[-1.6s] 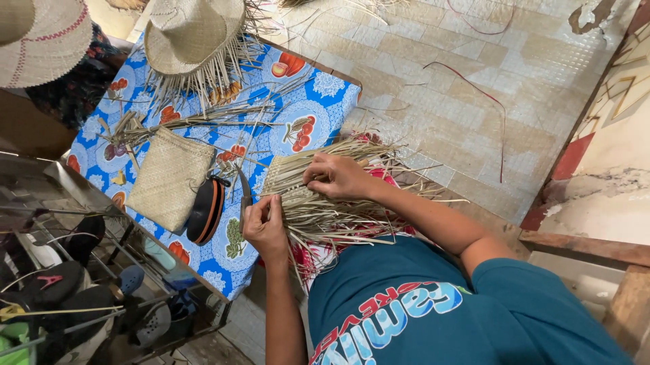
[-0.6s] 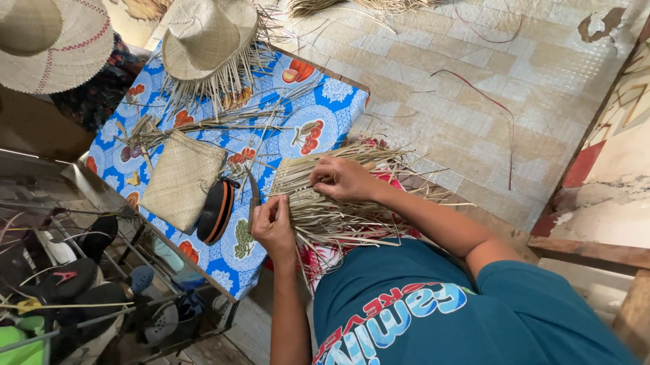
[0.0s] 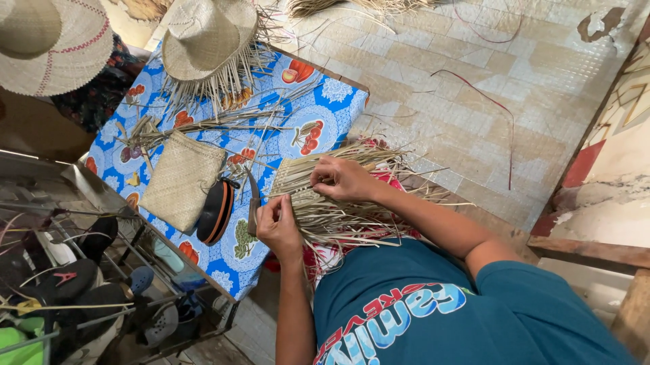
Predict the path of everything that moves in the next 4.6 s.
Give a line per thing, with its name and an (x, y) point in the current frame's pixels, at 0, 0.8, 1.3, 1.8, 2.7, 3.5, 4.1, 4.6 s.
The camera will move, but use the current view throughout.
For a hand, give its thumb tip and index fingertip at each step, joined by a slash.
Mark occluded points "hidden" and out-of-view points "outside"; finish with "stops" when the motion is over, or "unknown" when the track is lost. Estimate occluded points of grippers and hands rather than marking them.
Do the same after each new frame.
right hand: (313, 191)/(318, 185) (314, 189)/(318, 183) (314, 186)/(318, 181) (314, 185)/(313, 179) (313, 187)/(313, 182) (313, 189)/(311, 184) (317, 191)/(312, 188) (327, 192)/(303, 196)

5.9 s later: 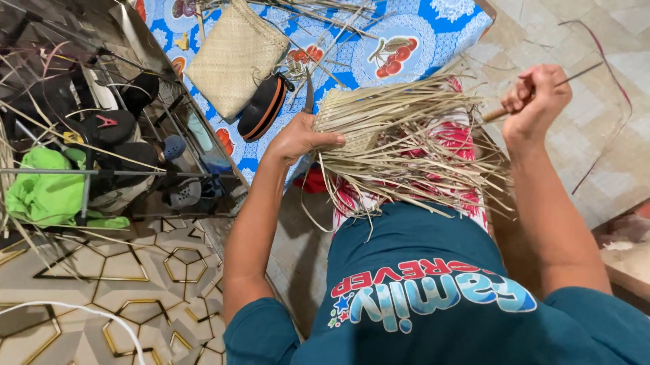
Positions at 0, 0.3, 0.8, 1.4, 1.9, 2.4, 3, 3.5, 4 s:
wooden-handled metal weaving tool: (533, 93) (452, 123) (438, 122) (432, 119) (430, 124) (473, 104) (490, 86) (524, 86) hidden
left hand: (339, 141)/(340, 134) (328, 113)/(334, 125) (316, 143)/(323, 135) (330, 146)/(330, 145) (347, 157)/(339, 153) (336, 151)/(330, 147) (343, 154)/(339, 148) (344, 145)/(337, 144) (339, 142)/(331, 108)
right hand: (538, 68)/(531, 82) (415, 121)/(408, 110) (405, 123)/(398, 117) (402, 122)/(398, 117) (401, 127)/(401, 126) (444, 105)/(441, 104) (474, 92)/(472, 90) (496, 106)/(496, 105) (394, 127)/(397, 124)

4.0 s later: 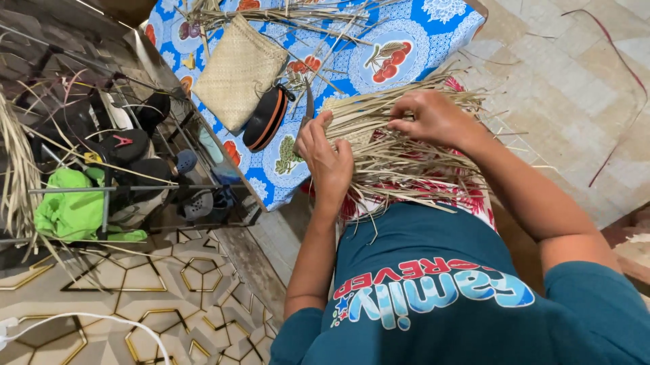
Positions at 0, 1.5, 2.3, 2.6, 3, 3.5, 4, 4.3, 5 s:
wooden-handled metal weaving tool: hidden (449, 137) (463, 136) (454, 128) (452, 126) (452, 129) (449, 128) (447, 122) (446, 121)
left hand: (340, 143)/(330, 111) (349, 133)/(329, 107) (348, 132)/(336, 108) (350, 134)/(346, 119) (351, 134)/(349, 120) stops
right hand: (394, 127)/(396, 123) (414, 143)/(397, 142) (424, 146)/(409, 144) (419, 133)/(405, 130) (417, 133)/(404, 130) (414, 135)/(402, 133) (416, 137)/(408, 135) (413, 132)/(401, 134) (412, 133)/(398, 130)

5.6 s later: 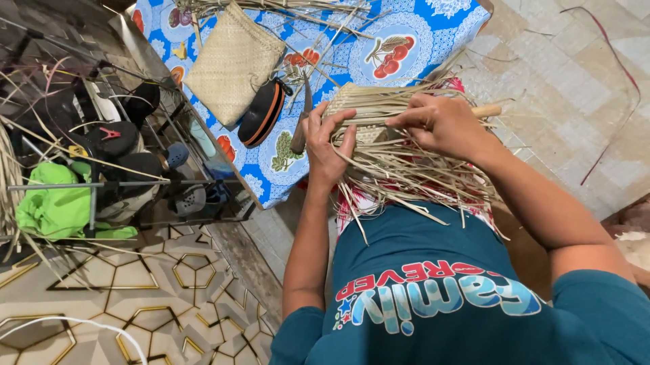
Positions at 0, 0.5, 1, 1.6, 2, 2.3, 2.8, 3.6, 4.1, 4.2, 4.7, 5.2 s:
wooden-handled metal weaving tool: (443, 120) (446, 114) (437, 119) (451, 123) (461, 125) (460, 124) (455, 125) (454, 124) (454, 122) stops
left hand: (353, 126)/(353, 112) (355, 127)/(355, 112) (351, 123)/(354, 109) (348, 124)/(363, 110) (276, 97)/(285, 71) (179, 81)/(169, 52) (345, 123)/(329, 140) (345, 136)/(344, 131) (341, 133)/(342, 131) stops
right hand: (408, 128)/(397, 128) (409, 125)/(401, 126) (401, 129)/(396, 127) (390, 132)/(388, 127) (393, 129)/(391, 124) (392, 127)/(391, 125) (383, 132)/(384, 126) stops

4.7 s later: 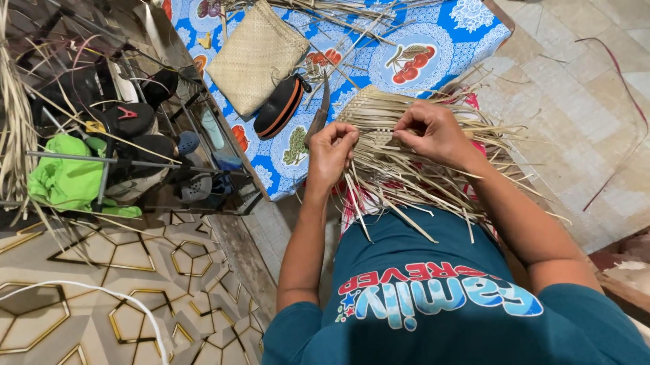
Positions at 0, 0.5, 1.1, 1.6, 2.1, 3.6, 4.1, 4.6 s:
half-woven straw piece with loose strands: (385, 139) (386, 139) (384, 136) (381, 138) (368, 138) (362, 133) stops
wooden-handled metal weaving tool: (469, 134) (470, 134) hidden hidden hidden (523, 123) (422, 122) (441, 114)
left hand: (356, 134)/(357, 131) (357, 133)/(356, 129) (367, 128)/(362, 126) (357, 141)/(339, 115) (345, 143)/(343, 133) (330, 140)/(333, 133) (329, 127)/(334, 130) (334, 126)/(330, 140)
right hand: (398, 137)/(399, 133) (399, 136)/(401, 133) (395, 136)/(399, 130) (395, 142)/(395, 135) (403, 138)/(383, 131) (501, 98)/(503, 95) (392, 123)/(387, 111) (404, 119)/(404, 117)

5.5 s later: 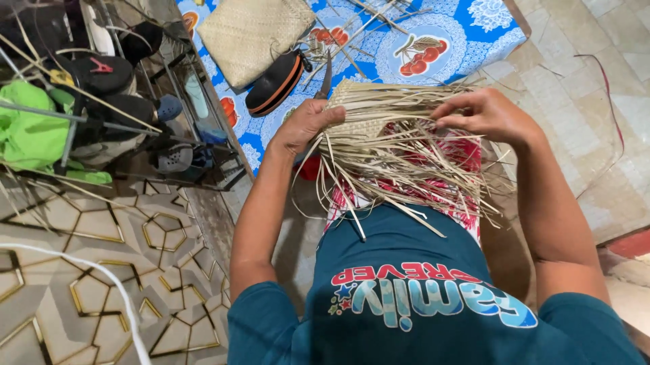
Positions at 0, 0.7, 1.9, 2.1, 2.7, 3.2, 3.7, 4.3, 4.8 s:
half-woven straw piece with loose strands: (371, 129) (383, 133) (380, 133) (377, 131) (383, 136) stops
wooden-handled metal weaving tool: (462, 114) (428, 118) (464, 133) (452, 132) (456, 131) (455, 134) (461, 131) (465, 126) (447, 129)
left hand: (343, 113)/(331, 124) (383, 125)/(368, 115) (338, 104)/(355, 108) (343, 106)/(359, 109) (364, 119)/(373, 117) (364, 121)/(373, 114) (368, 123)/(375, 118) (368, 127)/(375, 125) (364, 125)/(370, 123)
right hand: (439, 127)/(433, 119) (398, 126)/(402, 127) (422, 130)/(406, 124) (412, 140)/(397, 131) (413, 130)/(400, 129) (414, 134)/(401, 130) (415, 135)/(404, 129) (417, 128)/(406, 133) (408, 125)/(399, 128)

